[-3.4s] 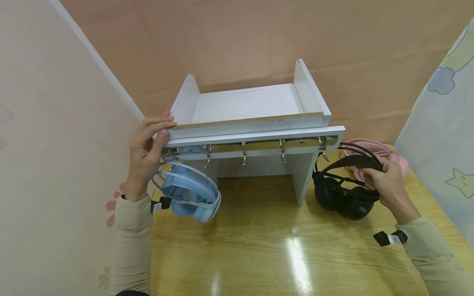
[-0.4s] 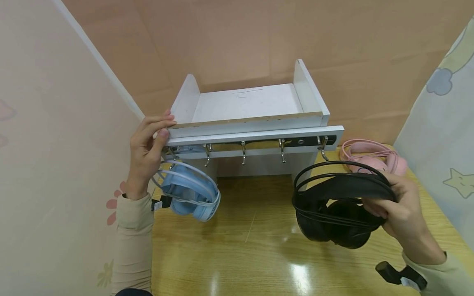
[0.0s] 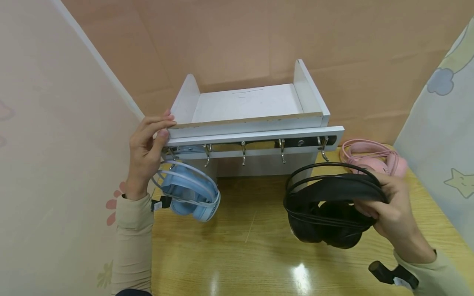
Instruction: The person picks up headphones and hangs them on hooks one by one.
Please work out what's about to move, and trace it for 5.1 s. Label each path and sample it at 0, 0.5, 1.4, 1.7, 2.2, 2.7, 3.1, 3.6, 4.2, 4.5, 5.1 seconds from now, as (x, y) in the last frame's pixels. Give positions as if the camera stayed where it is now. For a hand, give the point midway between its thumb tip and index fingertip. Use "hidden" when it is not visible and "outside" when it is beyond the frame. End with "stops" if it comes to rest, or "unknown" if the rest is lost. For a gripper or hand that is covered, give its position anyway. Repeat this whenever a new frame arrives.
black headphones: (330, 208) (322, 208) (309, 208) (306, 208) (300, 209) (294, 208) (289, 207) (283, 204) (277, 204) (273, 204) (265, 202)
right hand: (359, 189) (351, 192) (335, 193) (333, 194) (329, 197) (321, 196) (313, 193) (305, 189) (300, 191) (297, 192) (287, 190)

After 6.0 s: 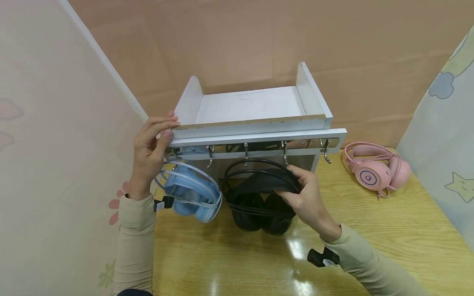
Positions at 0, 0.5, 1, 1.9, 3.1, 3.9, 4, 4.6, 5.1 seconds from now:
black headphones: (261, 198) (259, 197) (256, 196) (253, 192) (252, 188) stops
right hand: (280, 187) (276, 188) (272, 188) (267, 183) (268, 177) (286, 179) (289, 179) (315, 179) (340, 168)

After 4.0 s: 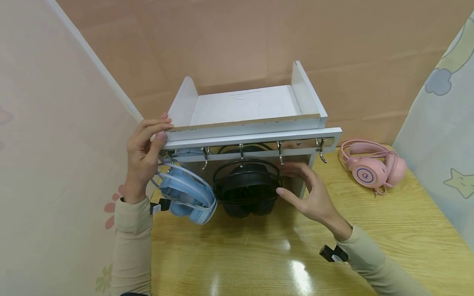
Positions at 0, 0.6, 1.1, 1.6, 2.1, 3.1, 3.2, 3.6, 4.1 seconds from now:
right hand: (286, 179) (311, 178) (337, 167) (357, 150) (370, 139) (388, 129) (388, 128) (390, 126) (391, 123)

